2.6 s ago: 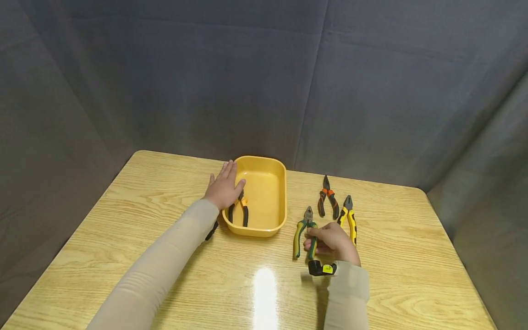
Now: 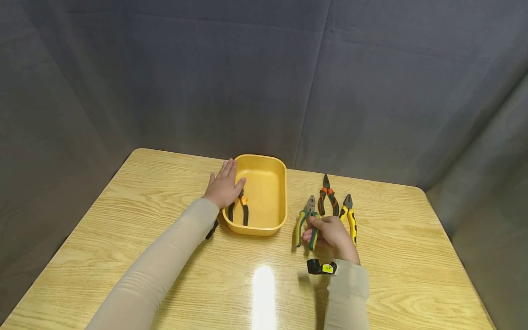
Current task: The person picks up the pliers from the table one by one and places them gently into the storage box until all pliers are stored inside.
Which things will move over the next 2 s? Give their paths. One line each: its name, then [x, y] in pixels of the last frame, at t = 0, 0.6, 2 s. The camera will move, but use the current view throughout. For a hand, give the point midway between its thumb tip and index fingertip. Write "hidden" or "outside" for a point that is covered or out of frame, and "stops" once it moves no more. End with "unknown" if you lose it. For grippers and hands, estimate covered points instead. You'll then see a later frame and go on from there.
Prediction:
green and yellow pliers: [309, 218] [310, 215] [312, 205]
right hand: [306, 219] [309, 215] [311, 204]

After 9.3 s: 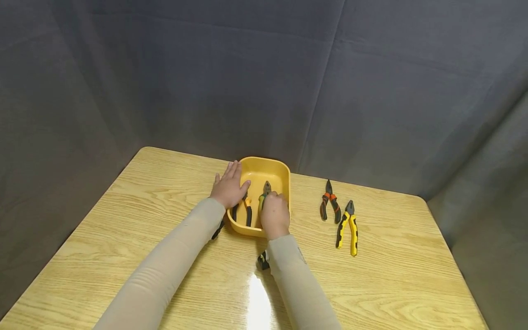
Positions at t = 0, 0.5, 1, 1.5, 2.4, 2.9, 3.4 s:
right hand: [271, 199] [270, 199] [270, 198] [268, 195] [267, 191] [270, 188] [276, 186]

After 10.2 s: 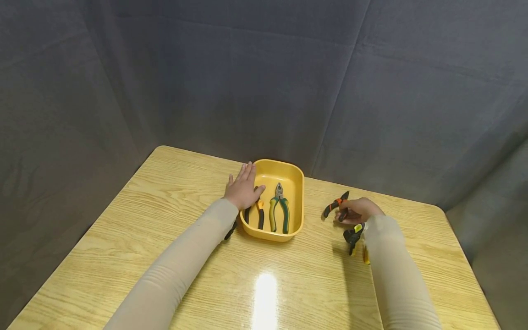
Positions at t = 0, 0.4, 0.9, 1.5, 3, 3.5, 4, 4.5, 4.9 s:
black and red-orange pliers: [337, 204] [336, 204] [336, 204] [335, 204] [331, 197] [327, 193] [321, 190] [315, 188] [308, 187]
right hand: [335, 206] [334, 205] [333, 206] [332, 207] [328, 202] [324, 197] [320, 194] [314, 194] [309, 193]

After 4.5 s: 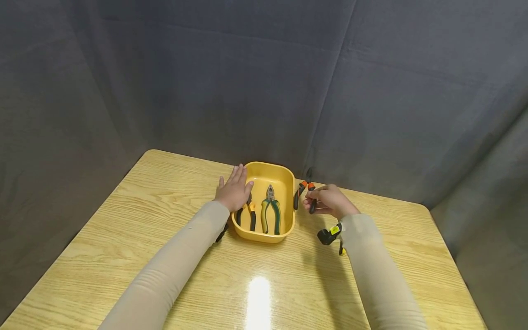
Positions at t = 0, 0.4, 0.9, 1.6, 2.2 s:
black and red-orange pliers: [306, 189] [299, 188] [295, 187] [288, 186] [281, 186]
right hand: [305, 194] [300, 194] [297, 193] [289, 191] [281, 191]

